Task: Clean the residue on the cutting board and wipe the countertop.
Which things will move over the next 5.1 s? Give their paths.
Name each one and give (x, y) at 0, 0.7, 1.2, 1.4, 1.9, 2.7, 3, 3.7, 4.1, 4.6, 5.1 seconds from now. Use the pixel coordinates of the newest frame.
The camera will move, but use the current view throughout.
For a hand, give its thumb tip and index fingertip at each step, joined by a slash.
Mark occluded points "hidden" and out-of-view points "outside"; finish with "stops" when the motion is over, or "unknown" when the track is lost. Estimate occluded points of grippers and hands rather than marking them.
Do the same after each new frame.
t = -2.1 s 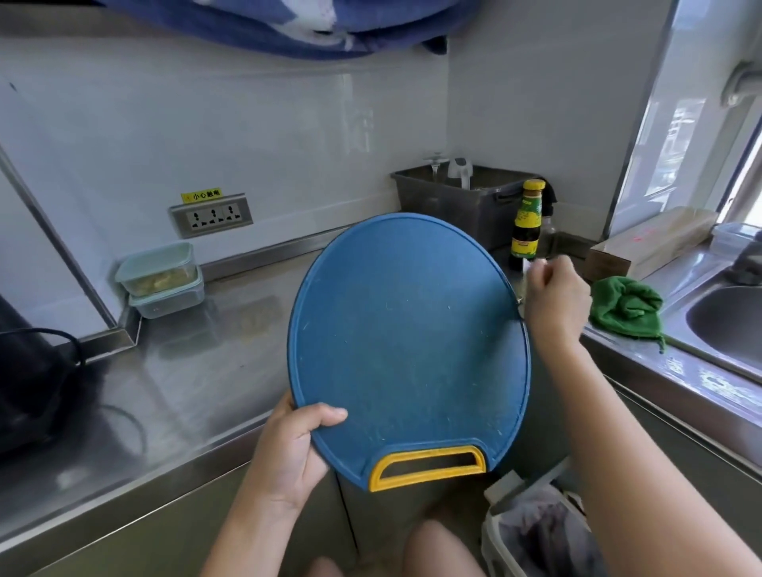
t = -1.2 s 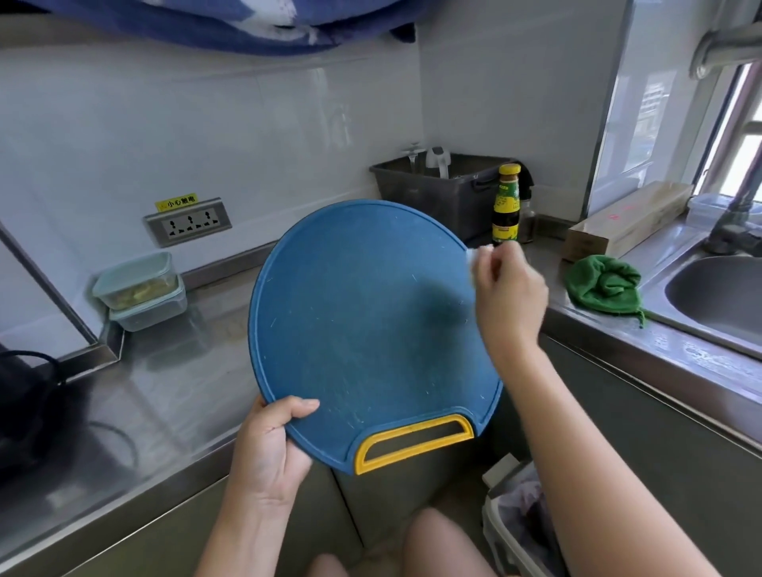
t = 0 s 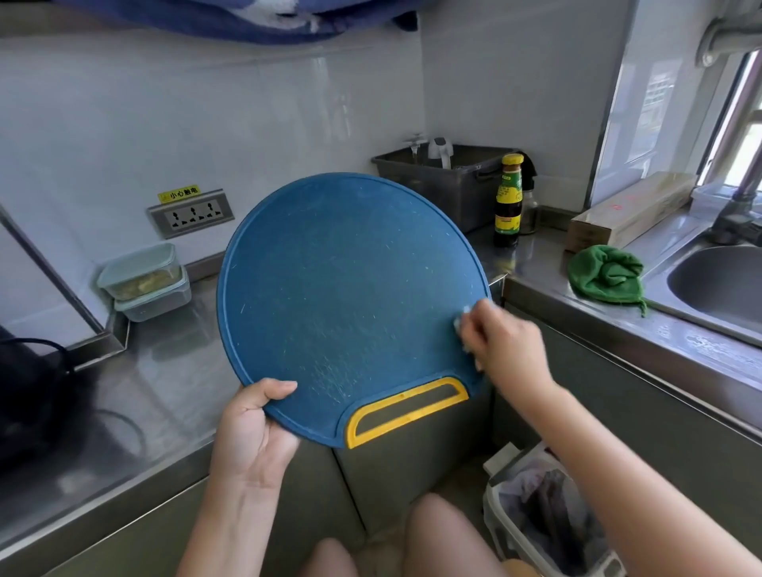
round blue cutting board with yellow handle: (352, 306) (386, 346) (405, 345) (400, 339) (407, 345) (413, 356) (386, 342) (385, 325) (386, 328) (404, 324) (380, 323)
crumpled white tissue: (462, 321) (511, 250) (281, 383) (292, 328) (293, 351) (311, 288) (472, 270) (459, 321) (487, 322) (331, 338) (470, 314)
left hand: (302, 394)/(291, 330) (313, 406)/(310, 360) (331, 411)/(328, 355) (326, 406)/(323, 349) (328, 411)/(326, 357) (338, 419)/(336, 359) (324, 399)/(320, 349) (330, 386)/(326, 332) (331, 385)/(322, 333) (350, 387)/(351, 335) (329, 387)/(315, 338)
right hand: (462, 314)/(478, 334) (517, 252)/(511, 254) (292, 355)/(281, 359) (313, 322)/(293, 325) (298, 353)/(282, 352) (312, 289)/(304, 285) (477, 262)/(469, 264) (458, 324)/(454, 307) (494, 312)/(494, 305) (346, 351)/(338, 343) (470, 327)/(465, 322)

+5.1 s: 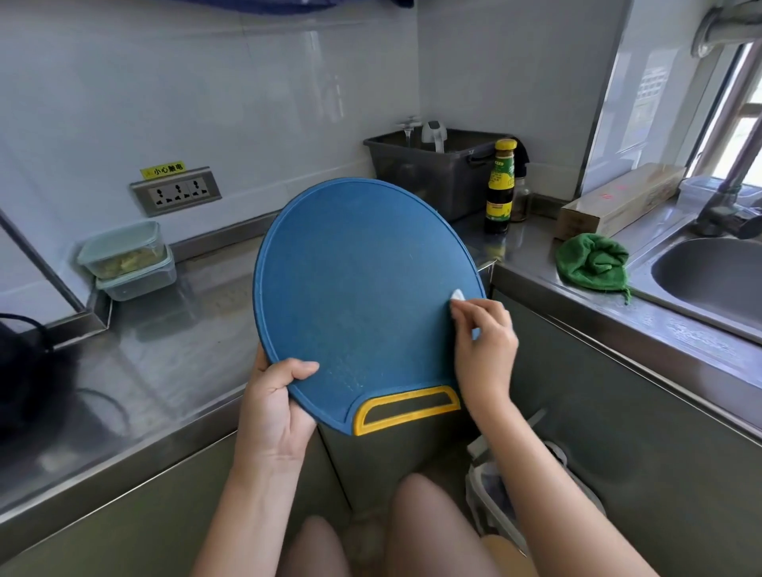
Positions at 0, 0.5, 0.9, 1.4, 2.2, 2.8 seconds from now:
round blue cutting board with yellow handle: (367, 303) (335, 287) (321, 291) (316, 292) (229, 259) (293, 248)
crumpled white tissue: (458, 299) (503, 300) (357, 343) (481, 300) (45, 266) (45, 266)
left hand: (315, 366)/(300, 317) (265, 354)/(251, 303) (262, 344)/(246, 305) (254, 332)/(238, 302) (149, 278)/(152, 265) (221, 277)/(228, 262)
right hand: (458, 311)/(453, 306) (517, 279)/(524, 281) (361, 347)/(353, 341) (478, 280)/(488, 281) (393, 238)/(388, 243) (571, 273)/(585, 252)

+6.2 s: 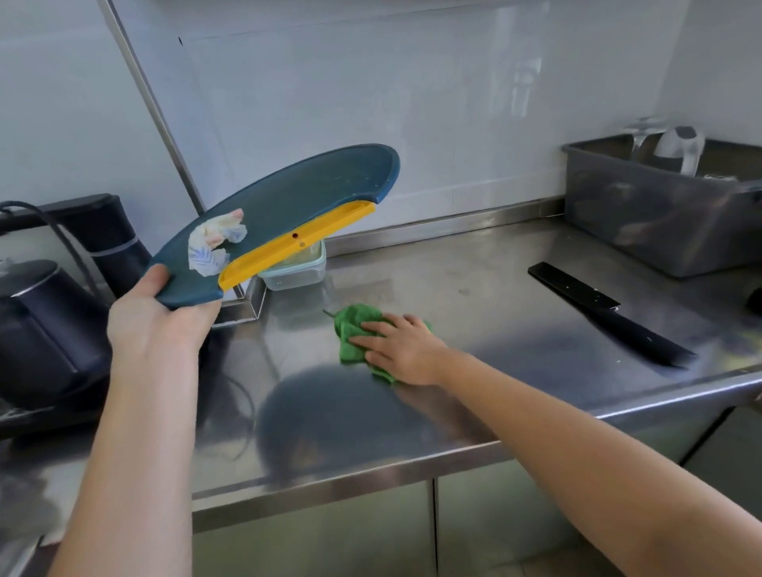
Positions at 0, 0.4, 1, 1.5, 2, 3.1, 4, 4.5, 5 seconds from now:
round blue cutting board with yellow handle: hidden hidden (340, 251) (361, 319) (392, 339) (382, 356) stops
green cloth: (367, 335) (428, 257) (469, 292) (490, 385) (625, 377) outside (521, 282) (540, 231) (612, 272)
black kitchen knife: (605, 312) (605, 312) (605, 312) (605, 312) (605, 312) (591, 300) (492, 221) (484, 202) (511, 229)
right hand: (364, 351)/(351, 333) (418, 268)/(414, 259) (469, 307)/(453, 297) (477, 401)/(460, 376) (599, 392)/(593, 389) outside (515, 295)/(506, 274) (525, 240)/(537, 227) (583, 272)/(610, 265)

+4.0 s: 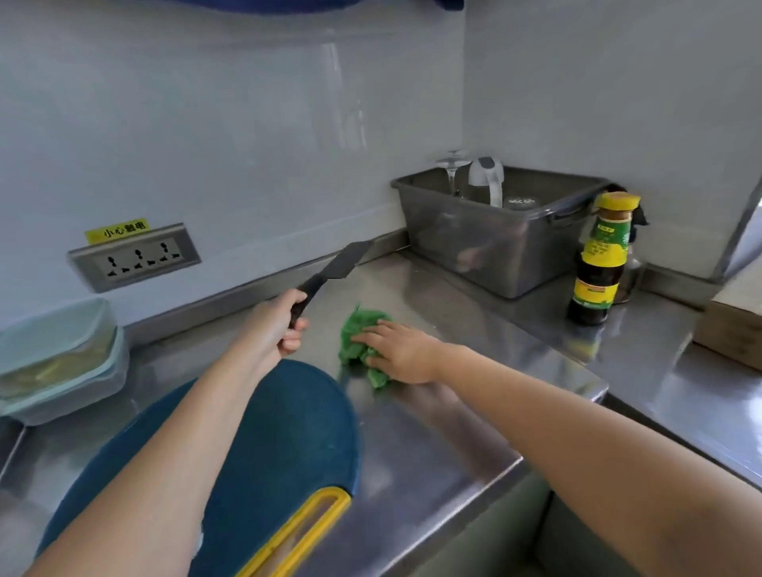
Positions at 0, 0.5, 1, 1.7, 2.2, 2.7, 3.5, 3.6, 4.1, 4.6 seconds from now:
green cloth: (363, 341) (389, 274) (451, 307) (563, 390) (518, 341) (524, 408) outside stops
black kitchen knife: (326, 274) (318, 251) (346, 280) (443, 334) (443, 349) (420, 362) outside outside outside outside
left hand: (303, 296)/(300, 309) (298, 272)/(299, 282) (329, 301)/(324, 313) (415, 370)/(416, 391) (419, 399)/(425, 422) (403, 414)/(415, 433) outside outside outside outside
right hand: (365, 354)/(354, 329) (375, 281)/(385, 264) (430, 310)/(454, 297) (572, 442)/(579, 404) (556, 374)/(571, 335) (515, 476)/(528, 430) outside/(740, 493) outside/(717, 565) outside outside

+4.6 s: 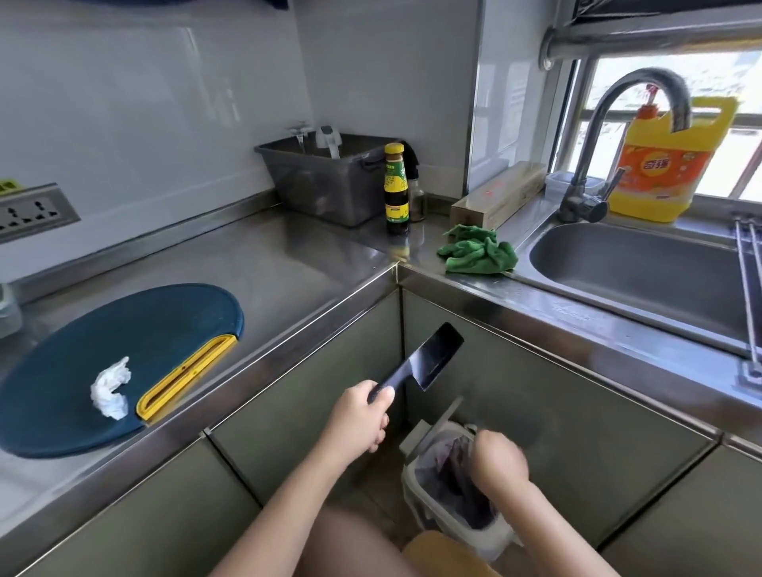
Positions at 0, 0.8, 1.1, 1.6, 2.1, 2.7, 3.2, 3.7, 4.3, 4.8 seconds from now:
crumpled white tissue: (109, 389) (109, 389) (109, 389) (109, 389) (109, 389) (109, 389) (109, 389) (163, 326) (333, 233) (394, 237)
black kitchen knife: (414, 366) (410, 420) (400, 410) (392, 386) (340, 299) (268, 210) (267, 226) (276, 236) stops
left hand: (389, 389)/(388, 403) (346, 428)/(386, 413) (332, 423)/(375, 399) (324, 418)/(359, 383) (324, 362)/(325, 348) (308, 261)/(293, 251) (146, 309)/(126, 297) (173, 334)/(160, 330) (299, 248)/(300, 247) (214, 346)/(204, 323)
right hand: (487, 447)/(485, 429) (453, 452)/(405, 395) (496, 468)/(481, 420) (495, 437)/(497, 445) (429, 348)/(446, 369) (280, 234)/(294, 247) (303, 245)/(303, 236) (299, 252)/(295, 254) (355, 224)/(349, 226) (395, 219)/(393, 223)

